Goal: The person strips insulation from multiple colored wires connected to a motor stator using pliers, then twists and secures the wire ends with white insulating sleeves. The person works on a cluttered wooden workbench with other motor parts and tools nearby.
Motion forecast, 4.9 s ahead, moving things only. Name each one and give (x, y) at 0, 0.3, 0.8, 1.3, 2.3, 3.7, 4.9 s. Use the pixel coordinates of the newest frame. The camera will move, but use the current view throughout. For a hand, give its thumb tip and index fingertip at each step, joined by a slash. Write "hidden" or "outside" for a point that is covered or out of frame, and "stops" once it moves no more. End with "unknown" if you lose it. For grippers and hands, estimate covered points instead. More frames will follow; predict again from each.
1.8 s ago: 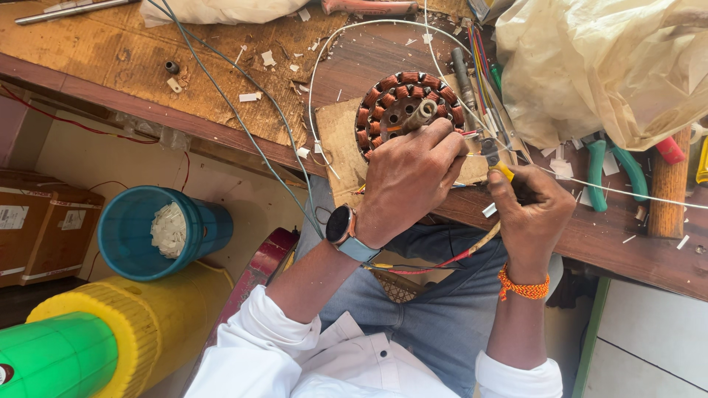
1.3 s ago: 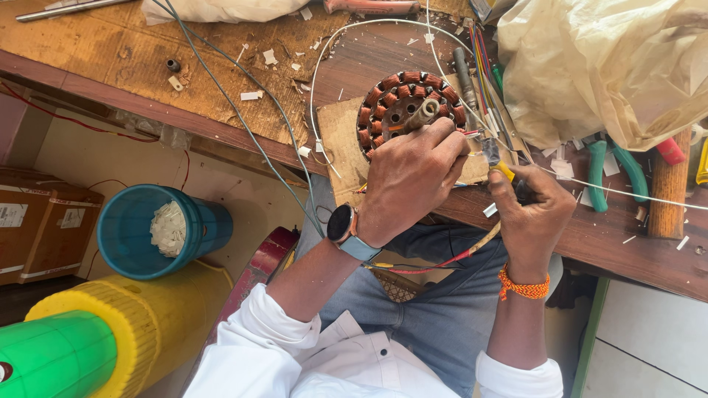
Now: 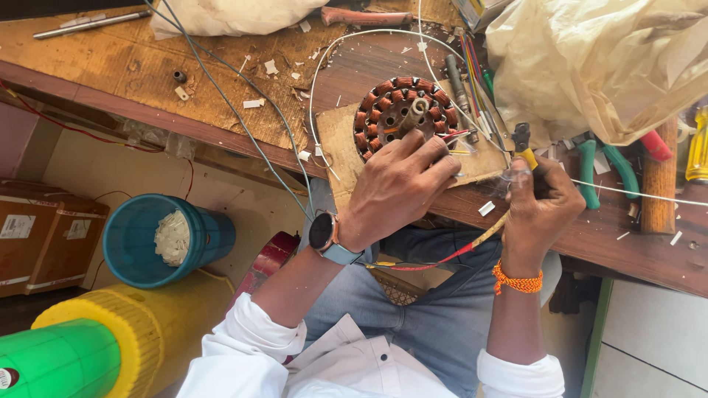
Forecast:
corded wire-stripping tool wrapped in yellow tape: (529, 159) (528, 172) (500, 176) stops
left hand: (451, 178)/(453, 164) (449, 171)/(451, 163) (459, 166)/(455, 157) (459, 167)/(455, 158) (461, 165)/(454, 157) stops
right hand: (515, 155)/(518, 160) (516, 172)/(522, 171) (490, 175)/(495, 177) stops

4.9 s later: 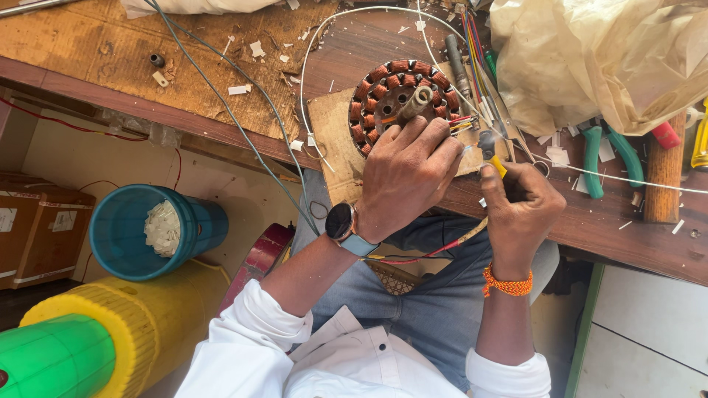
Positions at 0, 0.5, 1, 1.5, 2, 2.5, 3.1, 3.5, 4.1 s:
corded wire-stripping tool wrapped in yellow tape: (497, 167) (496, 168) (498, 169) (491, 171) (497, 172) (510, 156) (475, 142) stops
left hand: (460, 156)/(453, 145) (460, 155)/(453, 143) (462, 156)/(453, 148) (457, 159)/(451, 146) (458, 158)/(450, 151) (453, 234)/(438, 230) (427, 351)/(411, 340) (416, 348)/(404, 334) (417, 324)/(409, 309)
right hand: (486, 165)/(492, 169) (485, 166)/(491, 169) (487, 167)/(492, 170) (484, 170)/(491, 171) (490, 170)/(496, 170) (504, 155)/(507, 156) (483, 113)/(488, 116) (532, 120)/(516, 123) (516, 127)/(519, 103)

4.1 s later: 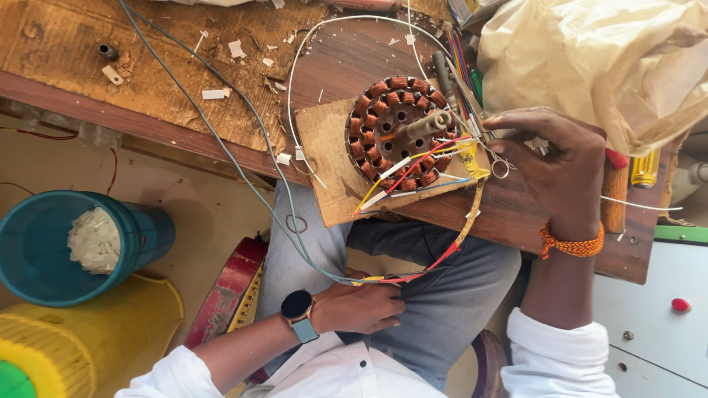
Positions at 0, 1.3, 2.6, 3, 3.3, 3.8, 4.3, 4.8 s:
left hand: (394, 327)/(386, 313) (416, 354)/(383, 328) (372, 293)/(350, 287) (367, 259)/(352, 255) (383, 219)/(372, 212) (375, 194)/(373, 155) (372, 194)/(364, 152) (367, 196)/(360, 152)
right hand: (495, 143)/(499, 122) (473, 126)/(473, 113) unknown

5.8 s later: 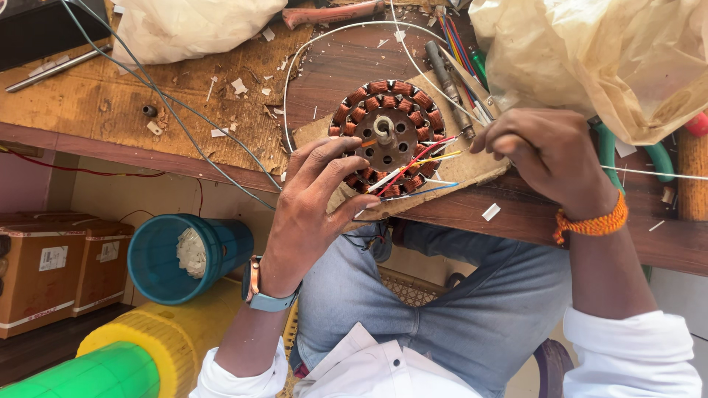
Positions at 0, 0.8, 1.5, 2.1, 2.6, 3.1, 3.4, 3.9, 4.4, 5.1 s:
blue stator lead wire: (427, 190) (431, 189) (432, 191) (430, 190) (438, 182) (451, 170) (450, 172) (449, 177) (450, 174) (451, 170)
left hand: (379, 204)/(362, 161) (380, 204)/(363, 161) (380, 205)/(364, 162) (380, 202)/(363, 161) (447, 199)/(448, 172) (442, 175)/(442, 162) (437, 178)/(443, 166) (449, 176)/(438, 167) (440, 180)/(432, 172) (444, 175)/(437, 169)
right hand: (481, 146)/(482, 146) (471, 175)/(479, 167) (470, 179)/(475, 170) (463, 184)/(470, 171) (468, 175)/(469, 165) (480, 171)/(486, 149) (472, 173)/(489, 148) (601, 227)/(575, 238) (398, 212)/(399, 214) (381, 218)/(384, 207)

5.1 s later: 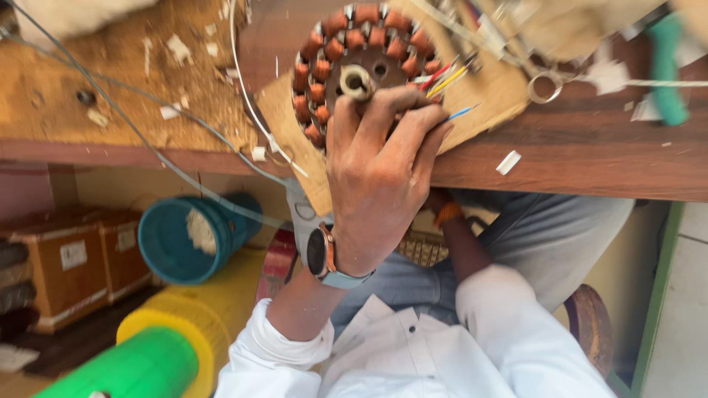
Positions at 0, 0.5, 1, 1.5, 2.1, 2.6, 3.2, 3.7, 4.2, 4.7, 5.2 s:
corded wire-stripping tool wrapped in yellow tape: hidden (542, 253) (533, 239) (551, 257) (566, 130) (518, 114) (511, 119) stops
blue stator lead wire: (455, 116) (461, 104) (454, 108) (442, 106) (458, 98) (461, 104) (464, 109) (462, 107) stops
right hand: (384, 172)/(386, 159) (538, 248)/(533, 235) (526, 247)/(520, 234) (544, 259)/(556, 242) (553, 137)/(544, 132) (514, 114)/(504, 116) (508, 120)/(501, 124) (504, 118)/(497, 120) stops

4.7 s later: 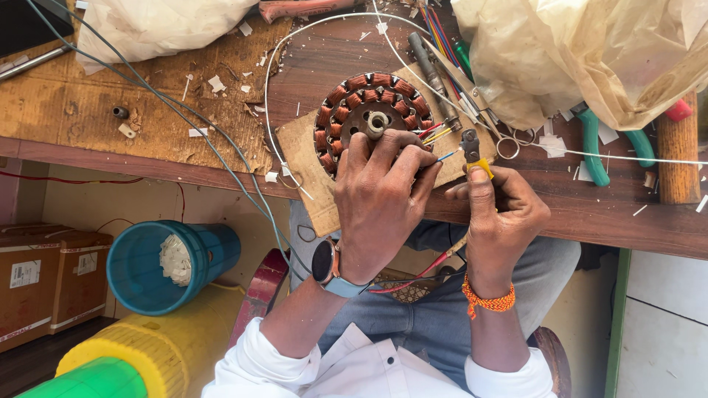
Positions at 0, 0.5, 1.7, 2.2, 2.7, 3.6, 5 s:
corded wire-stripping tool wrapped in yellow tape: (479, 168) (480, 170) (479, 170) (478, 155) (459, 174) (468, 201) (256, 136)
blue stator lead wire: (444, 157) (443, 158) (444, 160) (429, 172) (414, 188) stops
left hand: (438, 166)/(428, 163) (438, 169)/(428, 165) (437, 169)/(427, 165) (445, 176)/(431, 158) (334, 240)/(324, 219) (363, 232)/(358, 233) (407, 266)/(377, 252)
right hand: (475, 170)/(469, 173) (475, 170)/(470, 174) (476, 170)/(469, 174) (472, 152)/(477, 145) (566, 135)/(536, 134) (473, 233)/(470, 221) (491, 223)/(485, 212)

